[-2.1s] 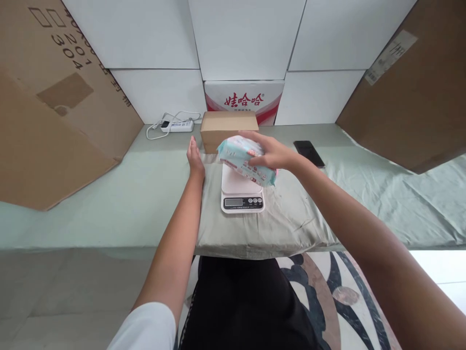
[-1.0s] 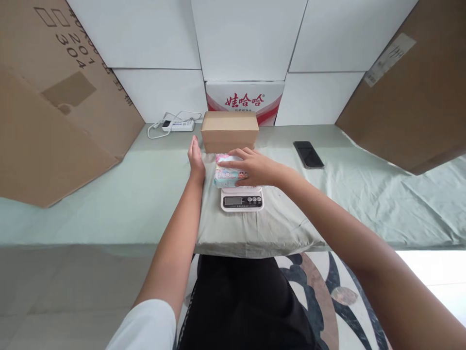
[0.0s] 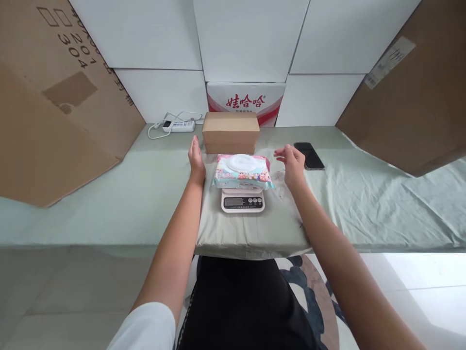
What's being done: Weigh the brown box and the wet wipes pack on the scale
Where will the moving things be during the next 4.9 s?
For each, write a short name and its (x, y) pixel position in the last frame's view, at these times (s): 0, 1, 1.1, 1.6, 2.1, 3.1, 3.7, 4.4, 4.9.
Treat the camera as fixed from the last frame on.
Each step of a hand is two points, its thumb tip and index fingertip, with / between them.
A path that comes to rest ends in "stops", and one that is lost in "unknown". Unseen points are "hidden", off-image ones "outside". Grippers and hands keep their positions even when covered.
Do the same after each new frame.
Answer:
pink and blue wet wipes pack: (242, 171) (242, 171) (242, 171) (258, 168) (289, 145) stops
small brown cardboard box: (231, 132) (231, 132) (231, 132) (231, 132) (231, 132) (234, 119) (248, 160) stops
left hand: (194, 140)/(196, 134) (197, 139)/(199, 134) (197, 138)/(199, 134) (195, 139)/(197, 135) (196, 139)/(197, 136) (200, 140)/(200, 132) (207, 187)/(204, 174) (212, 188)/(205, 173) (210, 188)/(202, 168)
right hand: (287, 144)/(277, 155) (254, 167)/(249, 152) (240, 183)/(234, 153) (251, 165)/(249, 152) (282, 140)/(294, 133) unknown

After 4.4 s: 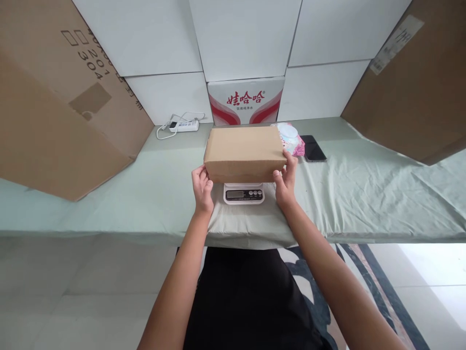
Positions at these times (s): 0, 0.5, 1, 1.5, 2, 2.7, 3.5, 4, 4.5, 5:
pink and blue wet wipes pack: (290, 140) (290, 140) (290, 140) (290, 140) (290, 140) (290, 140) (290, 140) (282, 141) (277, 144) (236, 160)
small brown cardboard box: (245, 155) (245, 154) (245, 154) (246, 152) (245, 151) (242, 138) (234, 128) stops
left hand: (211, 180)/(206, 167) (210, 180)/(203, 162) (206, 175)/(202, 163) (206, 174)/(205, 165) (208, 174)/(205, 164) (201, 160)/(204, 145) (197, 135)/(197, 132) stops
right hand: (274, 171)/(280, 150) (289, 167)/(295, 145) (291, 156)/(285, 174) (284, 157)/(283, 173) (286, 155)/(284, 172) (278, 153)/(280, 135) (267, 126)/(273, 113) (272, 144)/(283, 125) (273, 139)/(272, 131) (237, 172)/(220, 157)

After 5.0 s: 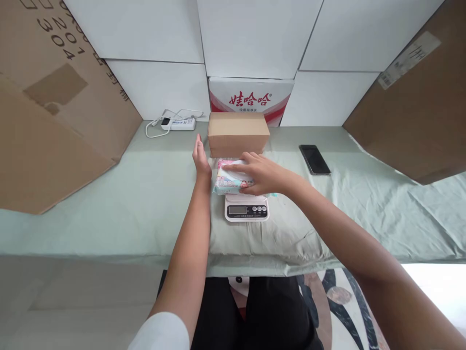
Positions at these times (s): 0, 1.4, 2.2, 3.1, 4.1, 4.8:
pink and blue wet wipes pack: (242, 176) (247, 179) (246, 178) (304, 152) (298, 153) (298, 153)
small brown cardboard box: (238, 134) (238, 134) (238, 134) (238, 134) (239, 134) (255, 162)
left hand: (198, 140)/(198, 132) (201, 140)/(201, 132) (200, 140)/(202, 131) (206, 141)/(208, 132) (210, 142)/(212, 134) (211, 196)/(209, 172)
right hand: (242, 188)/(224, 170) (250, 186)/(251, 151) (244, 191)/(230, 163) (297, 147)/(309, 136) (263, 142)/(270, 128) (287, 193)/(303, 166)

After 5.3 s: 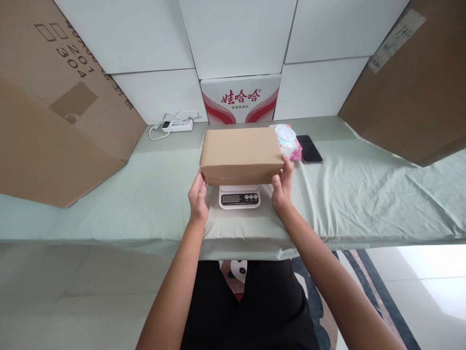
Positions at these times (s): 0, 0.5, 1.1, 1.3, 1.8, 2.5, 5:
small brown cardboard box: (241, 157) (242, 157) (242, 157) (242, 157) (241, 157) (227, 117) (231, 129)
left hand: (203, 185)/(202, 166) (179, 180)/(181, 165) (185, 180)/(189, 165) (187, 179)/(192, 165) (200, 180)/(203, 164) unknown
right hand: (274, 177)/(279, 155) (303, 164)/(291, 174) (299, 162)/(292, 178) (291, 168)/(287, 160) (274, 176)/(278, 153) (250, 120)/(256, 106) (275, 144)/(298, 124)

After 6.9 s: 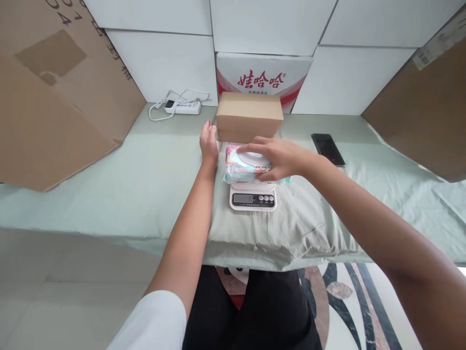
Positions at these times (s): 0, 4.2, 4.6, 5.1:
pink and blue wet wipes pack: (254, 163) (307, 136) stops
small brown cardboard box: (249, 117) (249, 119) (256, 109) (268, 153)
left hand: (213, 122)/(210, 117) (218, 122)/(220, 116) (213, 124)/(216, 114) (215, 184)/(217, 166)
right hand: (257, 176)/(237, 153) (274, 131)/(280, 113) (283, 137)/(297, 109) (299, 187)/(318, 155)

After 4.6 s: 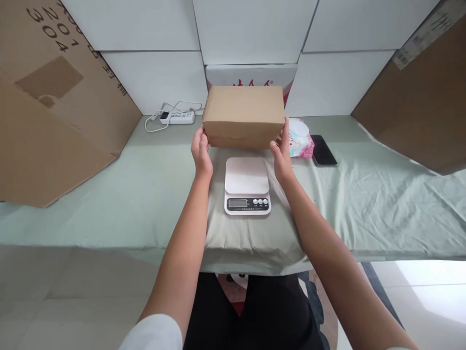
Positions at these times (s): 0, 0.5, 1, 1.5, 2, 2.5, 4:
small brown cardboard box: (244, 117) (256, 158) (255, 161) (255, 160) (255, 160) (255, 160) (241, 128)
left hand: (204, 134)/(207, 123) (206, 191)/(209, 173) (207, 191)/(208, 170) (191, 186)/(189, 166) (193, 185)/(194, 166) (198, 187)/(203, 165) (201, 136)/(200, 128)
right hand: (271, 143)/(282, 115) (289, 189)/(305, 157) (289, 190)/(300, 159) (324, 178)/(322, 168) (325, 176)/(317, 174) (307, 182)/(305, 160) unknown

